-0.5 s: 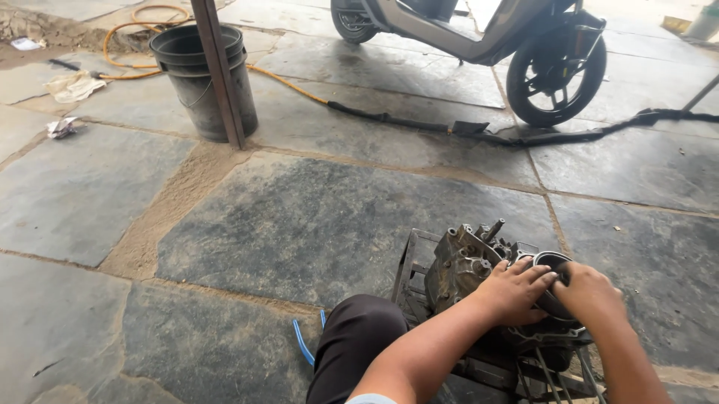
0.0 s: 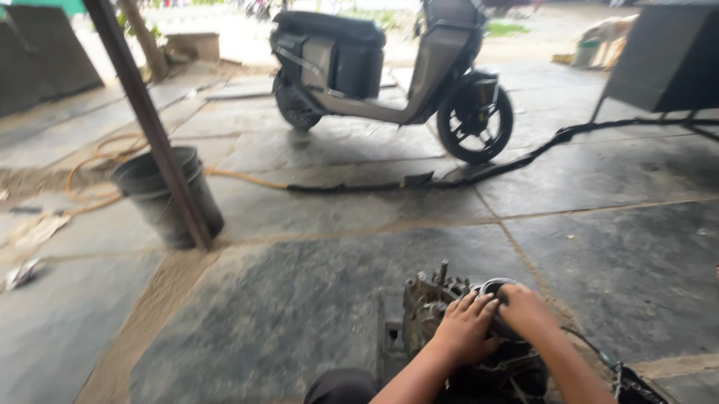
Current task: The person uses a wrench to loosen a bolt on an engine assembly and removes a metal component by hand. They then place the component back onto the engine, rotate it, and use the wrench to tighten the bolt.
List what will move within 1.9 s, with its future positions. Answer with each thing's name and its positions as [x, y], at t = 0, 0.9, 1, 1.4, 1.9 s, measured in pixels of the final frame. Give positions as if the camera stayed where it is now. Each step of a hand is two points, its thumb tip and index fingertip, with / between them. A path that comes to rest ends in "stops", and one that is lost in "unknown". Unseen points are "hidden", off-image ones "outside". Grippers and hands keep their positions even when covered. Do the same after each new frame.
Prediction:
left hand: [498, 343]/[492, 299] [512, 338]/[488, 288] [515, 341]/[488, 294] [528, 341]/[498, 298] [529, 326]/[495, 296]

